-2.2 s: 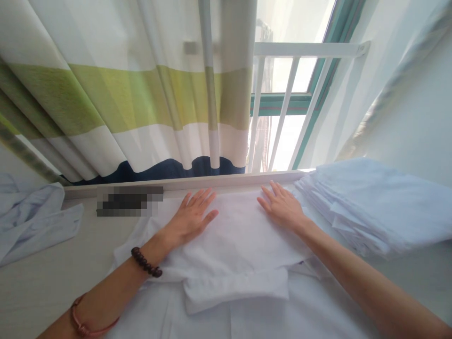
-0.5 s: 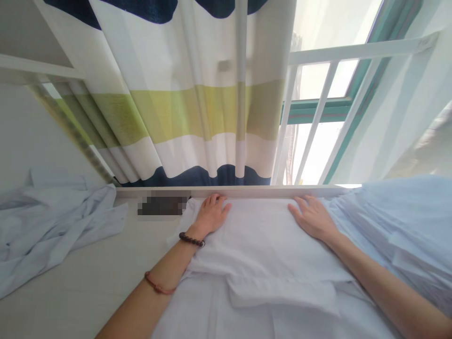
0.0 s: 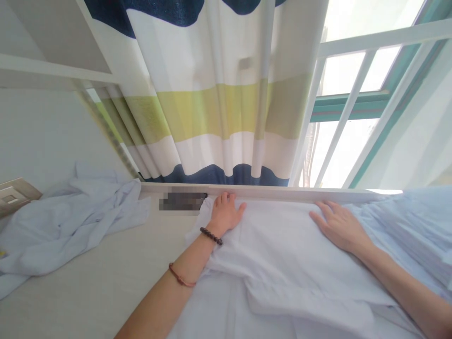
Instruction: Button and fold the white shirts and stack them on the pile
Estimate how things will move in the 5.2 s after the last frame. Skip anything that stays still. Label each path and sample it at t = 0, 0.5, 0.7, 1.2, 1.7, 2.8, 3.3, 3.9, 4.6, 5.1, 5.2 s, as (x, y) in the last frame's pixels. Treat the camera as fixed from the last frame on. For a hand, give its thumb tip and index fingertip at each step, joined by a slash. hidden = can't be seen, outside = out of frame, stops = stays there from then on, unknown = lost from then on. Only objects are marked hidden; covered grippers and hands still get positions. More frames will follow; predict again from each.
white button-up shirt: (286, 275) (277, 280) (270, 280) (269, 275) (268, 278) (281, 256) (281, 264) (278, 262) (278, 264) (281, 268) (281, 268)
left hand: (244, 204)/(235, 197) (228, 201)/(221, 196) (223, 202)/(218, 196) (221, 202)/(218, 197) (221, 200)/(220, 197) (234, 181)/(234, 175) (253, 221)/(252, 205) (233, 219)/(228, 203) (238, 230)/(241, 212) stops
right hand: (315, 213)/(318, 204) (306, 212)/(312, 204) (300, 211)/(305, 203) (299, 212)/(303, 205) (302, 207)/(303, 203) (329, 183)/(325, 175) (298, 218)/(294, 205) (325, 219)/(334, 207) (325, 209)/(336, 203) (318, 228)/(318, 213) (320, 230)/(320, 213)

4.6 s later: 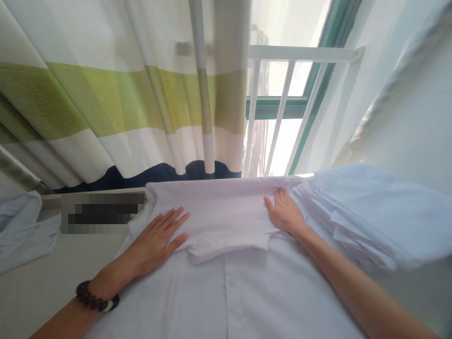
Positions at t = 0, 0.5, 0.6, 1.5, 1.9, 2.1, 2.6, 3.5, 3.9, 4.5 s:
white button-up shirt: (227, 259) (230, 263) (229, 263) (230, 270) (229, 271) (229, 272) stops
left hand: (186, 236)/(190, 215) (187, 238)/(190, 217) (187, 238)/(190, 218) (206, 260)/(213, 246) (205, 249)/(206, 250) (206, 248)/(207, 248) (204, 249)/(209, 236) (209, 262)/(216, 262) (209, 262)/(214, 265) (211, 265)/(219, 264)
right hand: (266, 198)/(275, 191) (260, 217)/(262, 202) (261, 218)/(263, 203) (261, 250)/(257, 246) (263, 247)/(270, 251) (263, 245)/(272, 249) (261, 250)/(260, 246) (266, 259)/(261, 264) (266, 261)/(261, 264) (269, 251)/(262, 257)

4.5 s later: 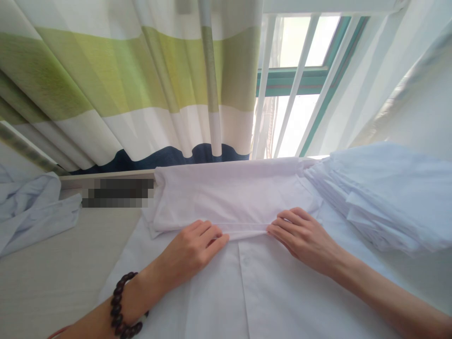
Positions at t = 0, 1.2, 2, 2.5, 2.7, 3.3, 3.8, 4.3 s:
white button-up shirt: (239, 250) (239, 248) (239, 249) (240, 249) (241, 251) (241, 250) (240, 249) (241, 259)
left hand: (220, 240)/(228, 239) (217, 237)/(223, 233) (223, 247)/(230, 240) (220, 233)/(229, 233) (221, 235)/(225, 238) (216, 242)/(227, 240) (209, 227)/(219, 208) (216, 270)/(223, 255)
right hand: (277, 230)/(270, 234) (280, 226)/(276, 226) (276, 219)/(279, 223) (277, 236)/(290, 241) (283, 233)/(294, 246) (286, 236)/(270, 232) (279, 241)/(266, 231) (282, 275)/(268, 258)

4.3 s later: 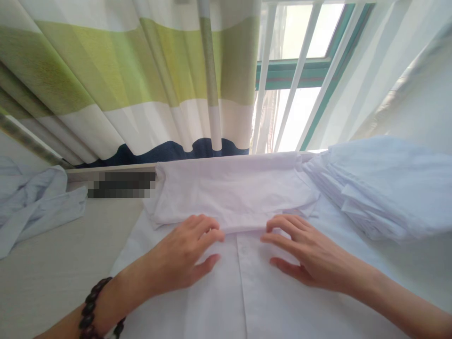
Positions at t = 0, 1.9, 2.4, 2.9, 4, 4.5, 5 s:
white button-up shirt: (237, 245) hidden (236, 185) (238, 202) (236, 246) stops

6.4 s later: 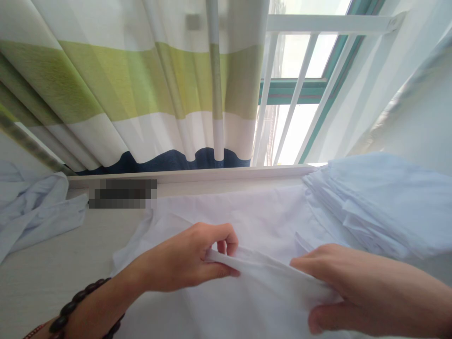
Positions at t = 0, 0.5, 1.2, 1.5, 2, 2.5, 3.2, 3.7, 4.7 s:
white button-up shirt: (244, 268) (253, 246) (245, 259) (245, 262) (247, 261) (245, 262) (244, 260) (249, 241) (236, 236)
left hand: (237, 276)/(227, 260) (244, 194)/(237, 189) (176, 208)/(168, 210) (174, 218)/(181, 211) (231, 237)/(229, 223) (208, 282)/(230, 255) (239, 225)/(239, 208) (235, 195)/(232, 195) (187, 204)/(184, 203)
right hand: (309, 317)/(302, 298) (320, 197)/(321, 198) unknown

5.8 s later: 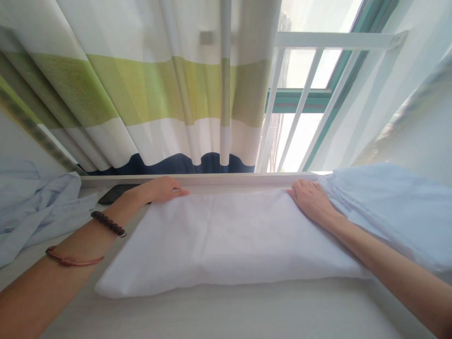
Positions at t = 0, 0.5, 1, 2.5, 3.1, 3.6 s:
white button-up shirt: (239, 239) (239, 239) (243, 245) (234, 253) (236, 253) (231, 254)
left hand: (189, 191)/(178, 197) (194, 190)/(187, 188) (213, 224)/(215, 206) (186, 223)/(188, 208) (214, 195)/(214, 200) (200, 193)/(200, 198)
right hand: (289, 191)/(294, 192) (281, 194)/(283, 186) (272, 222)/(270, 205) (278, 212)/(280, 199) (252, 188)/(252, 196) (247, 188)/(248, 196)

